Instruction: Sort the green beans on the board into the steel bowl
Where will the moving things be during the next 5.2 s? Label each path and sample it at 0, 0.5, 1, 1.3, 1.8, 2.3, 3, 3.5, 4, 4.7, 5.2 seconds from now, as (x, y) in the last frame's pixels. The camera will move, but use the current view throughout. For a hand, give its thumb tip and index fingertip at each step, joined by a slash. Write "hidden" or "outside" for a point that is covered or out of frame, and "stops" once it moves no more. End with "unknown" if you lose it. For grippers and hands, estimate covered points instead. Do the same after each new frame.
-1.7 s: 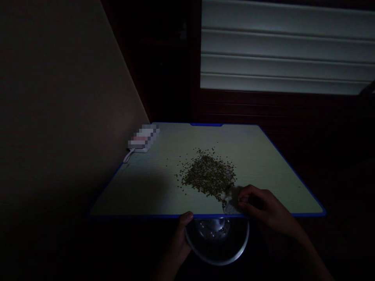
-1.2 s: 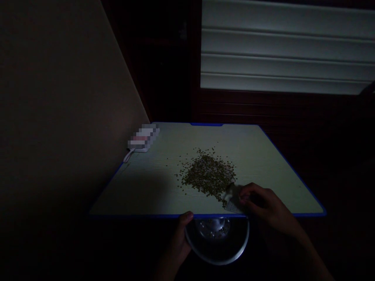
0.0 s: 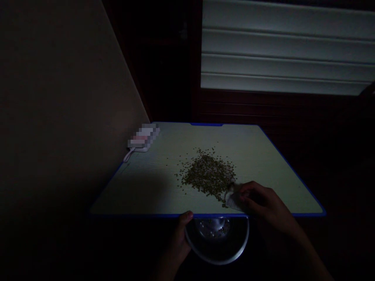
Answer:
clear plastic scraper: (234, 197) (234, 198) (233, 196) (233, 196) (232, 197) (232, 197) (232, 196) (227, 197) (227, 199) (227, 203) (235, 191)
right hand: (242, 198)/(240, 195) (243, 200)/(240, 198) (241, 199)/(239, 196) (240, 200)/(238, 197) (240, 203)/(238, 199) (239, 204)/(237, 201) (241, 201)/(236, 196) (242, 203)/(231, 191) (241, 204)/(230, 195) (241, 207)/(231, 202) (245, 196)/(241, 189)

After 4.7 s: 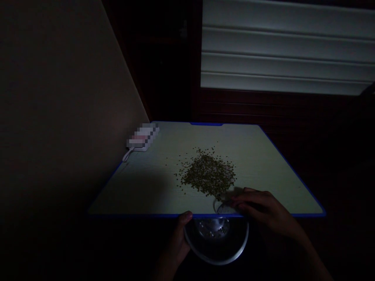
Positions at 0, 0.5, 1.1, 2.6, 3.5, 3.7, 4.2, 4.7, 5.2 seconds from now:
clear plastic scraper: (227, 204) (235, 192) (242, 193) (238, 196) (238, 200) (237, 201) (237, 203) (237, 202) (235, 199)
right hand: (241, 207)/(231, 202) (245, 197)/(240, 189) (251, 190)/(254, 198) (248, 195)/(251, 206) (249, 197)/(254, 208) (249, 199)/(253, 210) (248, 201)/(253, 211) (248, 200)/(253, 210) (247, 198)/(249, 207)

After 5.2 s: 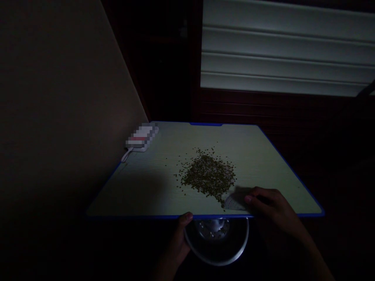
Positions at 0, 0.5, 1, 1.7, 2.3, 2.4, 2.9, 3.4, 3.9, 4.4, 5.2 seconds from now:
right hand: (247, 199)/(250, 207) (247, 202)/(247, 210) (244, 203)/(243, 206) (244, 206)/(245, 210) (247, 199)/(248, 206) (247, 199)/(248, 206) (247, 202)/(247, 208) (246, 204)/(247, 211) stops

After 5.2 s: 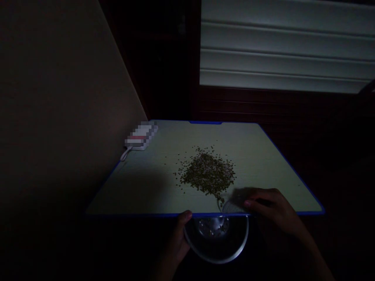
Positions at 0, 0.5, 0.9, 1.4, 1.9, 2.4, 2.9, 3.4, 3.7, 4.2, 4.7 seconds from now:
clear plastic scraper: (235, 204) (234, 197) (233, 198) (233, 200) (233, 203) (233, 204) (233, 203) (235, 196) (234, 196) (233, 199) (233, 203)
right hand: (246, 204)/(247, 211) (245, 199)/(243, 203) (244, 201)/(241, 203) (243, 203)/(240, 204) (243, 204)/(241, 206) (243, 205)/(241, 207) (244, 204)/(243, 207) (246, 198)/(244, 202) (245, 199)/(243, 203) (244, 202)/(241, 204) (244, 204)/(242, 207)

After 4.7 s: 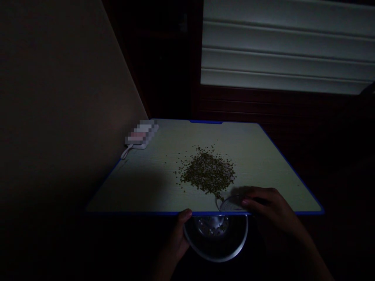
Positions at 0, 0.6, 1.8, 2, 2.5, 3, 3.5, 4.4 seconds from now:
clear plastic scraper: (233, 202) (233, 202) (235, 195) (234, 196) (232, 197) (231, 202) (235, 191) (237, 194)
right hand: (244, 203)/(241, 206) (244, 204)/(241, 206) (245, 197)/(244, 201) (244, 199)/(242, 202) (242, 202)/(239, 203) (242, 205)/(240, 207) (246, 195)/(245, 198) (248, 197)/(253, 205)

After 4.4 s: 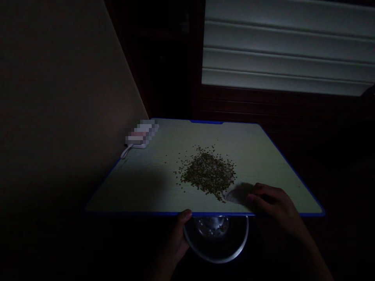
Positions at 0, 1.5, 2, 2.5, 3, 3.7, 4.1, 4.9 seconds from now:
clear plastic scraper: (237, 194) (235, 202) (234, 203) (237, 195) (236, 198) (235, 202) stops
right hand: (249, 198)/(253, 205) (246, 205)/(245, 211) (246, 206)/(246, 213) (248, 198)/(252, 205) (247, 201)/(250, 209) (246, 205)/(247, 211) stops

